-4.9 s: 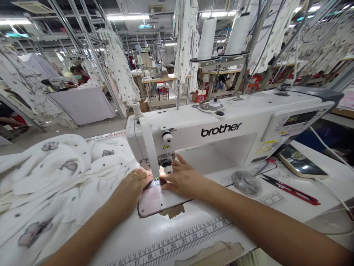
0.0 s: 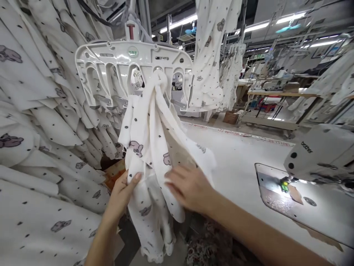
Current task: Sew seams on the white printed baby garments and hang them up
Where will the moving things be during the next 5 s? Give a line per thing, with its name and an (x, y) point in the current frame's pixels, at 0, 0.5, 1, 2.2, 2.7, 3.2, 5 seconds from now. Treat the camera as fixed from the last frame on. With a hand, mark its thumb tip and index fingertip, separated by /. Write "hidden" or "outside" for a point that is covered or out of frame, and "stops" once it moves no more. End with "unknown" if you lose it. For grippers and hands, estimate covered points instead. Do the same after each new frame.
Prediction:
white printed baby garment: (152, 170) (112, 202) (111, 221) (148, 188) (148, 179) (145, 170) (220, 156)
left hand: (141, 173)/(143, 169) (47, 220)/(66, 200) (58, 213)/(74, 202) (76, 164)/(86, 157) (118, 216)/(112, 231) (130, 226)/(127, 227) (212, 175)/(206, 164)
right hand: (165, 183)/(163, 180) (158, 178)/(159, 173) (142, 200)/(136, 201) (219, 197)/(211, 191) (171, 237)/(174, 233) (167, 257)/(166, 254) (287, 242)/(274, 206)

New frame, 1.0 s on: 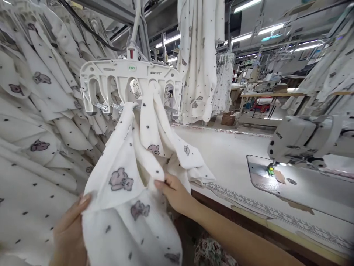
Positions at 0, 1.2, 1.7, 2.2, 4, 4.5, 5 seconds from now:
white printed baby garment: (133, 192) (159, 165) (155, 169) (152, 164) (213, 147) (222, 146) (229, 134)
left hand: (94, 189)/(101, 185) (103, 155)/(108, 151) (132, 204)/(127, 215) (143, 208)/(140, 213) (209, 165)/(204, 157) unknown
right hand: (154, 180)/(149, 183) (211, 173)/(205, 169) (177, 210)/(180, 210) (175, 232)/(174, 231) (268, 207)/(259, 184) (250, 190)/(246, 186) (267, 203)/(260, 195)

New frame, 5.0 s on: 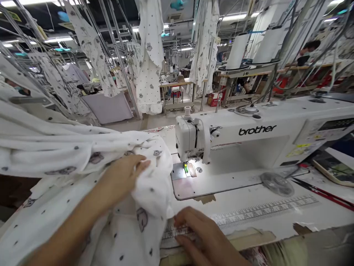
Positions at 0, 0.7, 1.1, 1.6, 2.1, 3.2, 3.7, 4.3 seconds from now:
white printed baby garment: (102, 185) (109, 201) (97, 205) (107, 207) (114, 201) (131, 185) (120, 187) (118, 187)
right hand: (182, 243)/(175, 236) (224, 241)/(210, 244) (197, 236)/(186, 221) (183, 237)/(176, 206) (201, 253)/(189, 222) (206, 214)/(200, 199) (186, 200)/(188, 201) (192, 212)/(199, 207)

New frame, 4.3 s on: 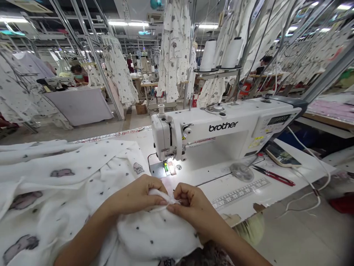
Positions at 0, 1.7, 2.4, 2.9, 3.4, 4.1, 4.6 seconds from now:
white printed baby garment: (83, 196) (110, 181) (109, 173) (113, 179) (115, 175) (121, 178) (121, 177)
right hand: (169, 209)/(176, 203) (176, 184)/(173, 189) (176, 184)/(171, 181) (178, 196)/(179, 196) (179, 196)/(179, 196) (176, 177)/(173, 178) (177, 182)/(183, 182)

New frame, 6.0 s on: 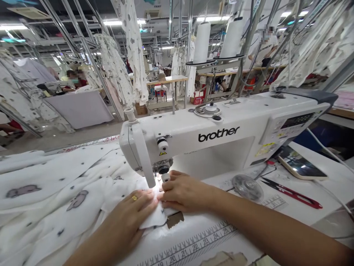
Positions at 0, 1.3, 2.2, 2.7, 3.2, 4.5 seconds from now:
white printed baby garment: (75, 199) (69, 203) (70, 199) (61, 203) (61, 200) (55, 202)
left hand: (141, 217)/(160, 205) (153, 212)/(160, 208) (146, 201)/(158, 196) (145, 200)/(157, 193) (145, 196)/(157, 189) (143, 198)/(155, 190)
right hand: (163, 206)/(164, 202) (168, 216)/(165, 215) (163, 204)/(162, 199) (161, 203)/(158, 199) (160, 199)/(159, 195) (160, 197)/(160, 194)

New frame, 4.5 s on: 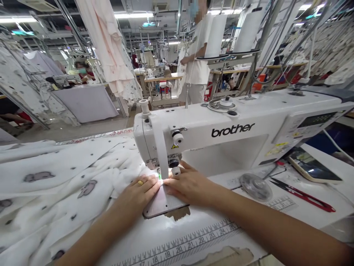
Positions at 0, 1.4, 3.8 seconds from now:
white printed baby garment: (69, 188) (67, 188) outside
right hand: (167, 190)/(167, 188) (165, 192)/(169, 185) outside

